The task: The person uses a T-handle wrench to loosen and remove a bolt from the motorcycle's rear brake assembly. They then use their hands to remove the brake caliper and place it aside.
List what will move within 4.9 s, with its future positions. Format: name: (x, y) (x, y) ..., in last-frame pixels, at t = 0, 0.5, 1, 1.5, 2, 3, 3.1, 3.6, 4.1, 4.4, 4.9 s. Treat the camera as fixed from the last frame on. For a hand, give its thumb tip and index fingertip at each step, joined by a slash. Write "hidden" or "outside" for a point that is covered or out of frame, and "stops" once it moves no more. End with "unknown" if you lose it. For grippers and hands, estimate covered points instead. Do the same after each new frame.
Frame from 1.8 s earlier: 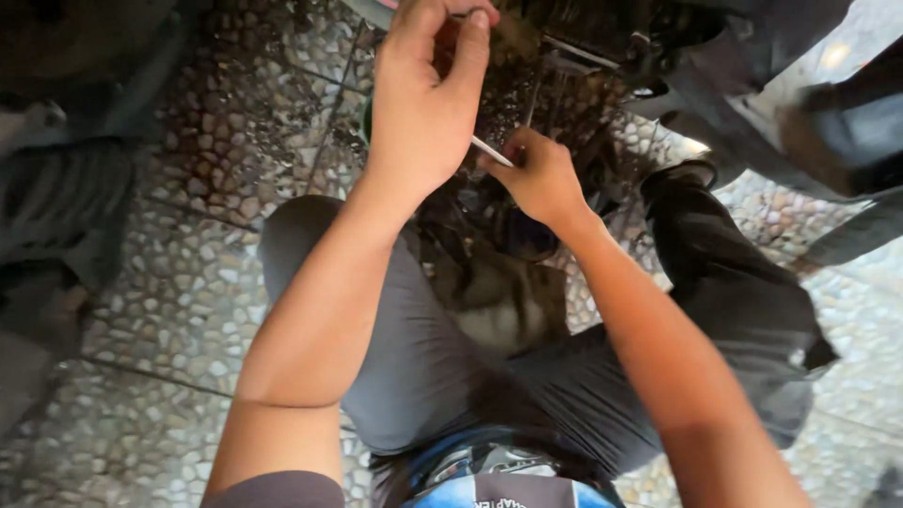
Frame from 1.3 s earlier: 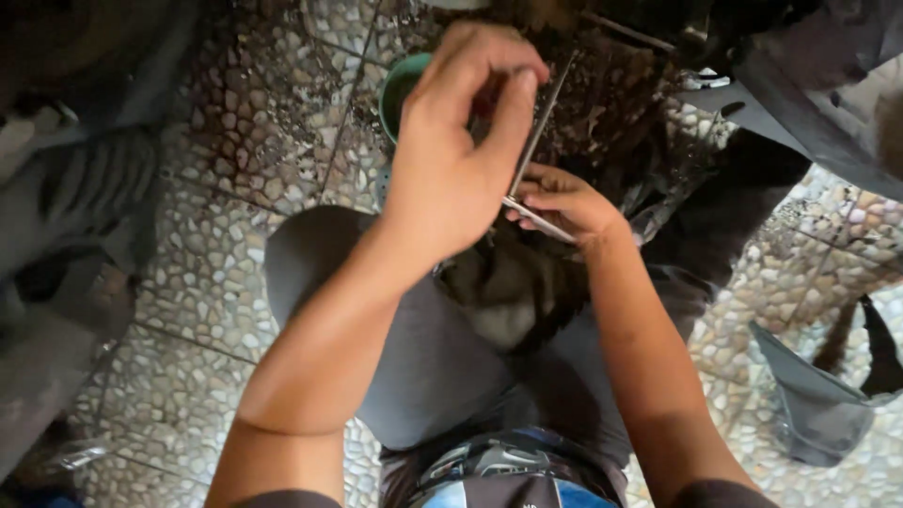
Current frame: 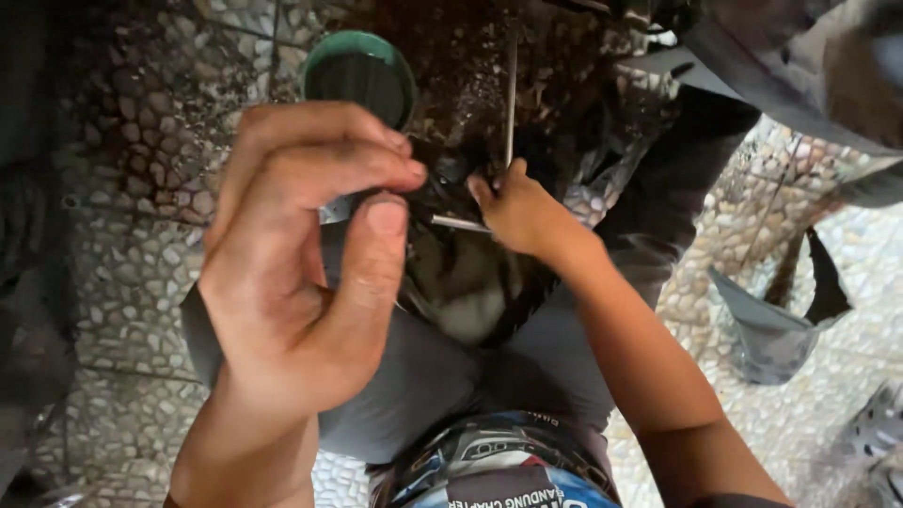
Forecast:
metal T-handle wrench: (509, 141) (505, 130) (465, 127) (462, 133) (478, 135) (499, 141) (494, 142) (505, 151) (493, 131) (488, 118) (501, 139)
left hand: (397, 193)/(398, 178) (378, 219)/(378, 194) (399, 278)/(401, 242) (393, 279)/(401, 244) (397, 276)/(404, 239) (397, 280)/(398, 245) (407, 283)/(409, 250) (438, 303)/(435, 253) (434, 262)/(435, 208) (431, 251)/(425, 203) (438, 273)/(433, 210)
right hand: (485, 171)/(521, 171) (484, 177)/(460, 159) (431, 191)/(412, 181) (434, 225)/(416, 218) (453, 221)/(433, 209) (492, 236)/(475, 214) (485, 237)/(468, 209) (500, 225)/(488, 220) (476, 204)/(466, 198) (478, 166)/(470, 171) (516, 95)/(503, 118)

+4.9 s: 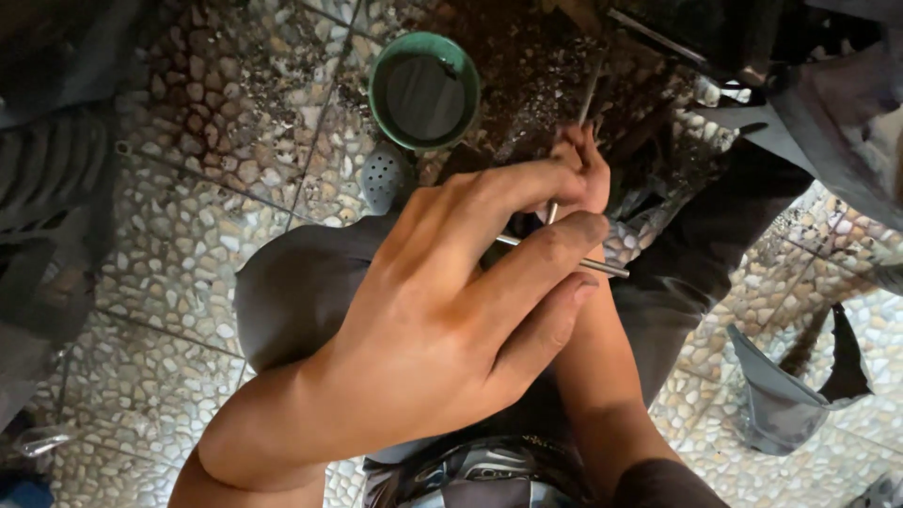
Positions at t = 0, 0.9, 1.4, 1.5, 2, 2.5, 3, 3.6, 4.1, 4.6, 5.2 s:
metal T-handle wrench: (566, 167) (569, 158) (564, 143) (571, 148) (586, 159) (593, 155) (583, 153) (590, 162) (582, 174) (566, 176) (544, 151)
left hand: (577, 290)/(593, 231) (565, 181)/(540, 160) (573, 149)/(562, 156) (594, 127)/(574, 159) (601, 118)/(597, 158) (601, 116)/(604, 165) (596, 119)/(593, 162) (641, 247)/(635, 201) (514, 200)/(542, 223) (515, 207)/(526, 213) (489, 203)/(505, 209)
right hand: (590, 127)/(572, 147) (584, 96)/(571, 122) (645, 87)/(600, 95) (726, 141)/(679, 116) (704, 185)/(670, 217) (689, 168)/(626, 177) (572, 228)/(537, 259) (543, 255)/(549, 235) (657, 199)/(625, 228) (550, 196)/(556, 211) (612, 190)/(560, 170)

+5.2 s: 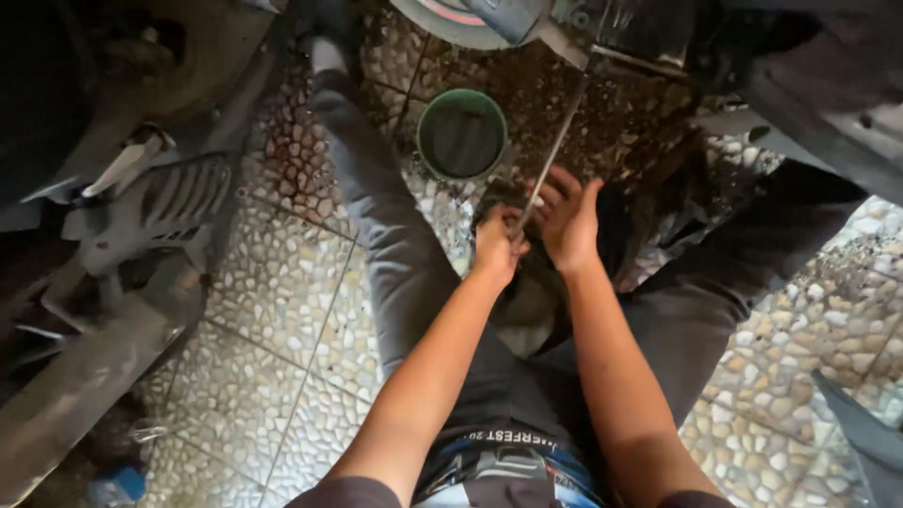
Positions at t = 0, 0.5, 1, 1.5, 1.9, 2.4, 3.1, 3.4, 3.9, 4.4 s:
left hand: (502, 208)/(516, 214) (538, 236)/(526, 216) (482, 224)/(529, 220) (511, 252)/(523, 219) (506, 216)/(539, 209) (481, 249)/(498, 206) (545, 277)/(555, 273) (492, 242)/(482, 191) (543, 269)/(545, 213) (538, 274)/(535, 266)
right hand: (598, 181)/(553, 169) (580, 127)/(560, 134) (566, 121)/(553, 121) (576, 121)/(564, 119) (571, 123)/(554, 123) (581, 130)/(571, 132) (584, 118)/(573, 112) (580, 118)/(571, 109) (579, 116)/(569, 109) (587, 115)/(572, 107)

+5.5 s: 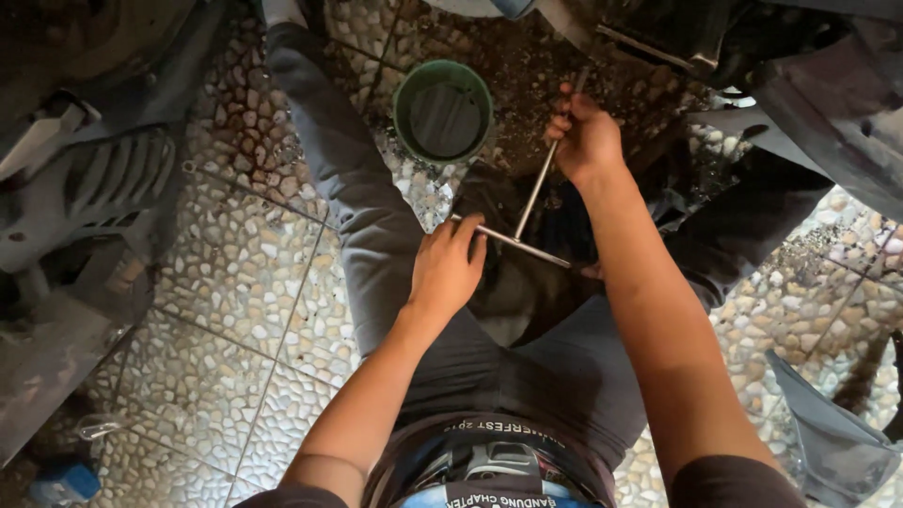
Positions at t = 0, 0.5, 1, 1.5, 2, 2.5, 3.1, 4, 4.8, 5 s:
left hand: (480, 237)/(478, 218) (481, 226)/(476, 220) (483, 219)/(489, 184) (546, 285)/(560, 252) (523, 287)/(532, 257) (473, 263)/(467, 199) (480, 265)/(479, 214) (532, 293)/(554, 253) (541, 285)/(563, 225) (492, 248)/(470, 180)
right hand: (574, 97)/(566, 89) (568, 117)/(532, 120) (549, 132)/(545, 121) (554, 122)/(552, 104) (565, 111)/(557, 95) (568, 108)/(564, 93) (570, 100)/(562, 88) (574, 96)/(566, 89) (574, 91)/(564, 86) (568, 93)/(558, 88)

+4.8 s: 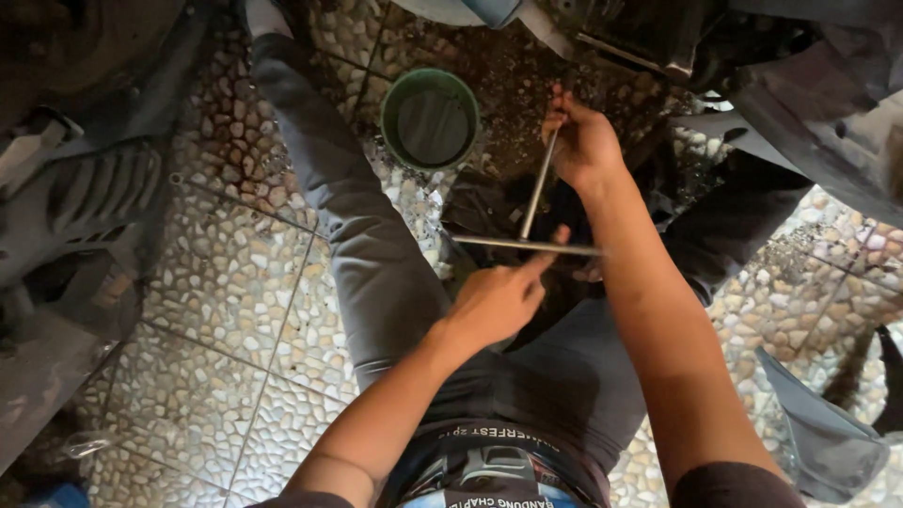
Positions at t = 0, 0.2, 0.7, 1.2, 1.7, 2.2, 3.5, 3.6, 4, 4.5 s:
metal T-handle wrench: (546, 162) (531, 156) (568, 174) (545, 171) (556, 237) (558, 249) (586, 196) (589, 185) stops
left hand: (538, 286)/(559, 226) (489, 250)/(466, 184) (555, 295)/(565, 258) (491, 245)/(475, 190) (508, 268)/(499, 241) (521, 322)/(501, 274) (567, 185)/(578, 163) (567, 141)/(576, 139) (554, 60)/(556, 59) (559, 68)/(552, 54)
right hand: (569, 93)/(558, 88) (563, 95)/(552, 90) (580, 100)/(573, 94) (570, 110)/(565, 103) (591, 200)/(579, 198) (608, 216)/(589, 212) (584, 195)/(603, 201) (591, 186)/(610, 200) stops

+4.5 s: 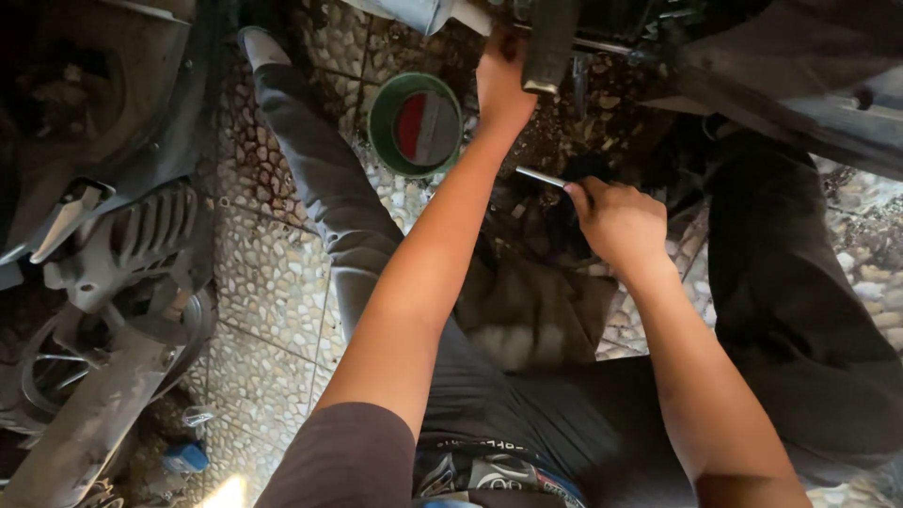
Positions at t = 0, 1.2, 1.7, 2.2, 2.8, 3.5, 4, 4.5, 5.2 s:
metal T-handle wrench: (567, 183) (545, 211) (485, 222) (493, 187) (492, 183) (495, 181) (492, 185) (496, 182) (501, 182)
left hand: (528, 43)/(521, 27) (498, 198)/(505, 219) (496, 201)/(511, 199) (505, 155)/(524, 144) (505, 148)/(522, 138) (506, 142)/(524, 133) (385, 217)/(426, 207) (407, 202)/(424, 227) (469, 237)/(477, 212)
right hand: (571, 186)/(589, 196) (546, 228)/(543, 218) (460, 321)/(463, 311) (452, 288)/(455, 282) (453, 283)/(457, 277) (455, 279)/(458, 267) (458, 282)/(462, 267) (536, 123)/(508, 122) (513, 115)/(505, 103)

